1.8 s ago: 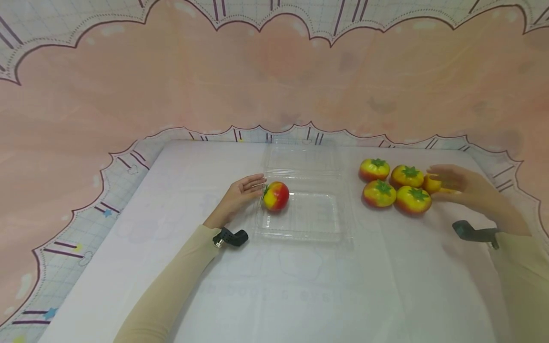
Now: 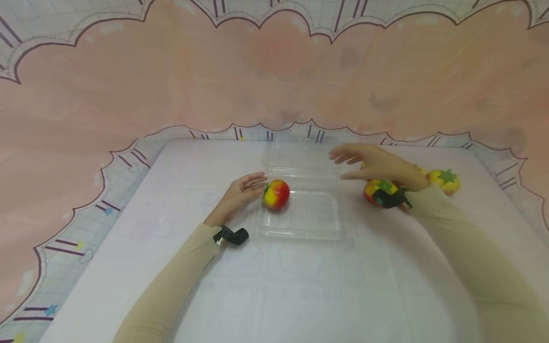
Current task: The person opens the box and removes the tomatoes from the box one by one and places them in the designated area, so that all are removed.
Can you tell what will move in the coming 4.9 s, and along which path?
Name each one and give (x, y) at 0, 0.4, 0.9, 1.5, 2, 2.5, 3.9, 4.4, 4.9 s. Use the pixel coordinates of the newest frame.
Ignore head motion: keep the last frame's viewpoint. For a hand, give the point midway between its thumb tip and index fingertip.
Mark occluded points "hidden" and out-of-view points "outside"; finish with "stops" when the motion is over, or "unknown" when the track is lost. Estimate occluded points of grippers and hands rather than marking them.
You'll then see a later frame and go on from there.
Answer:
right hand: (329, 168) (312, 168) (294, 173) (281, 181) (279, 184) (275, 185) (276, 191) (275, 195) (275, 199)

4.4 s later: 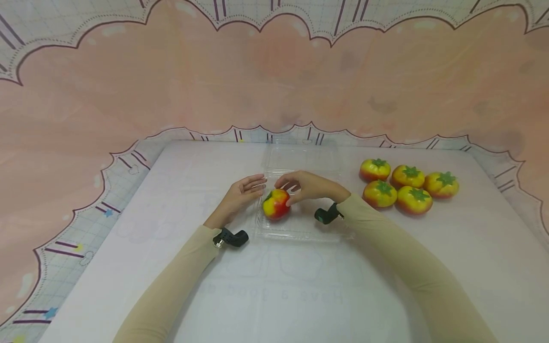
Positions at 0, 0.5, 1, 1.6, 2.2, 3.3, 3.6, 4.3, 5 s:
red and yellow tomato: (276, 204) (278, 206) (280, 209) (279, 211) (281, 210) (287, 200) (294, 195) (321, 183) (363, 176)
right hand: (274, 197) (275, 201) (277, 201) (276, 204) (277, 205) (283, 197) (289, 191) (317, 181) (360, 174)

